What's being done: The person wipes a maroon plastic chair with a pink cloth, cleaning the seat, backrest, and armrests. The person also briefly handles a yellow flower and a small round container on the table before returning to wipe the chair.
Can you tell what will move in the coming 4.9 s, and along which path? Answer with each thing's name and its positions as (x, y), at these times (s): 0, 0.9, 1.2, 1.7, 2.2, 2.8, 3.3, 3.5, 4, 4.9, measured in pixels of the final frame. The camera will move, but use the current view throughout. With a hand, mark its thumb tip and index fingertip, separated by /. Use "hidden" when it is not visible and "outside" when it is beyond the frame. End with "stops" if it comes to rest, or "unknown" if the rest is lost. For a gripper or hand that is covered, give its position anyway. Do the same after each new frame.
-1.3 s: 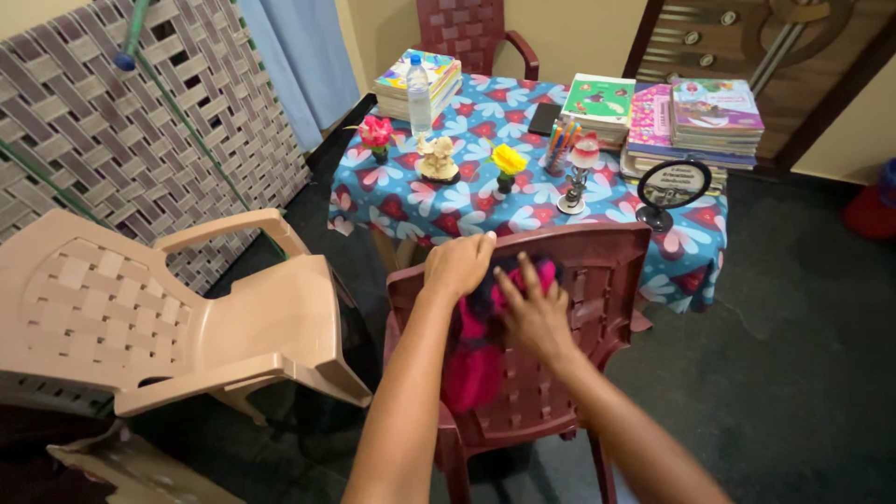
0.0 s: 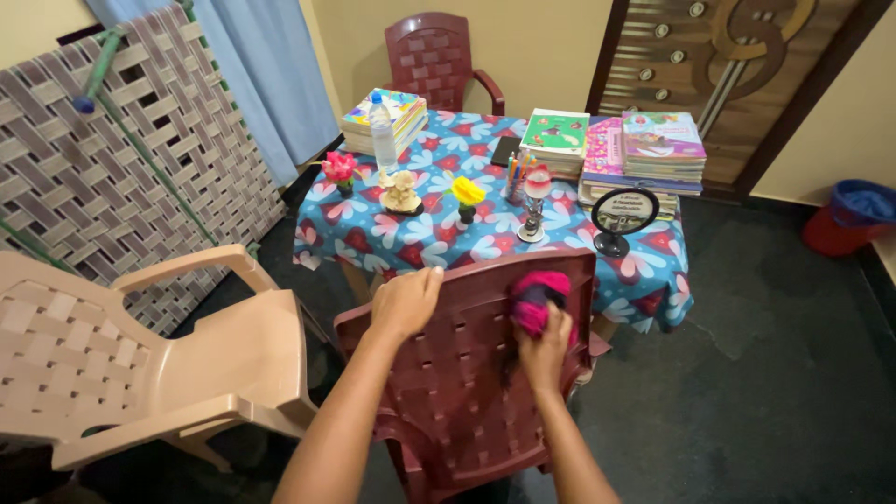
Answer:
pink and dark cloth: (538, 301) (577, 380) (533, 356) (449, 345) (488, 413) (458, 442) (585, 371) (538, 326) (564, 357) (486, 386)
left hand: (437, 270)/(432, 283) (428, 281)/(421, 294) (429, 278)/(419, 285) (429, 284)/(426, 287) (430, 275)/(422, 288) (432, 279)/(424, 286) (439, 277)/(429, 286) (433, 278)/(422, 291) (429, 284)/(423, 297) (468, 279)/(460, 276)
right hand: (517, 327)/(547, 301) (547, 386)/(562, 372) (521, 381)/(537, 355) (393, 364)/(387, 344) (492, 430)/(483, 416) (403, 480)/(392, 468) (589, 392)/(574, 375) (552, 354)/(541, 324) (571, 384)/(569, 355) (500, 388)/(500, 354)

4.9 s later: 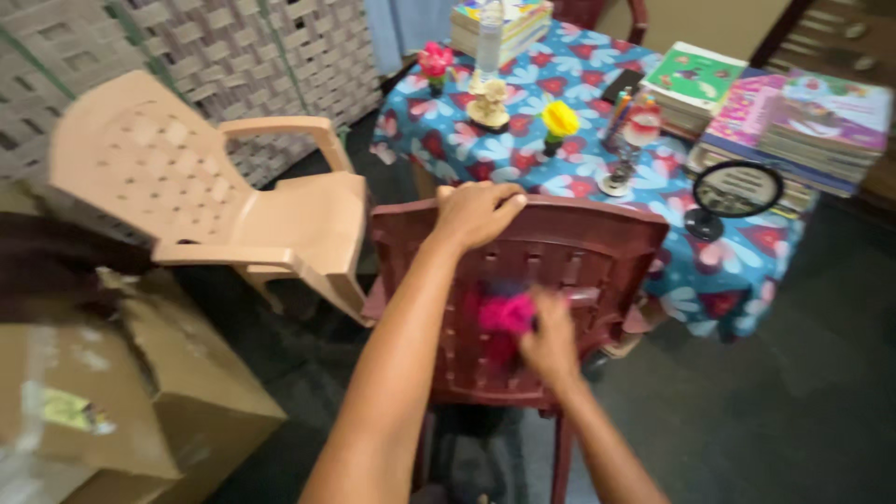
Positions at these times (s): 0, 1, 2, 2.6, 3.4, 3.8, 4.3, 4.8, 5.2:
pink and dark cloth: (505, 316) (427, 280) (496, 250) (603, 259) (553, 208) (622, 231) (594, 249) (489, 198) (422, 218)
left hand: (520, 203)/(515, 199) (410, 201)/(414, 205) (503, 197)/(488, 214) (486, 181)/(477, 195) (509, 199)/(508, 186) (530, 203)/(518, 198) (521, 200)/(512, 192) (412, 159)/(429, 182) (374, 150)/(402, 148)
right hand: (519, 323)/(530, 291) (402, 297)/(385, 275) (485, 272)/(469, 254) (596, 279)/(616, 239) (560, 261)/(560, 215) (633, 238)/(641, 212) (596, 280)/(603, 247) (489, 205)/(499, 154) (407, 235)/(380, 218)

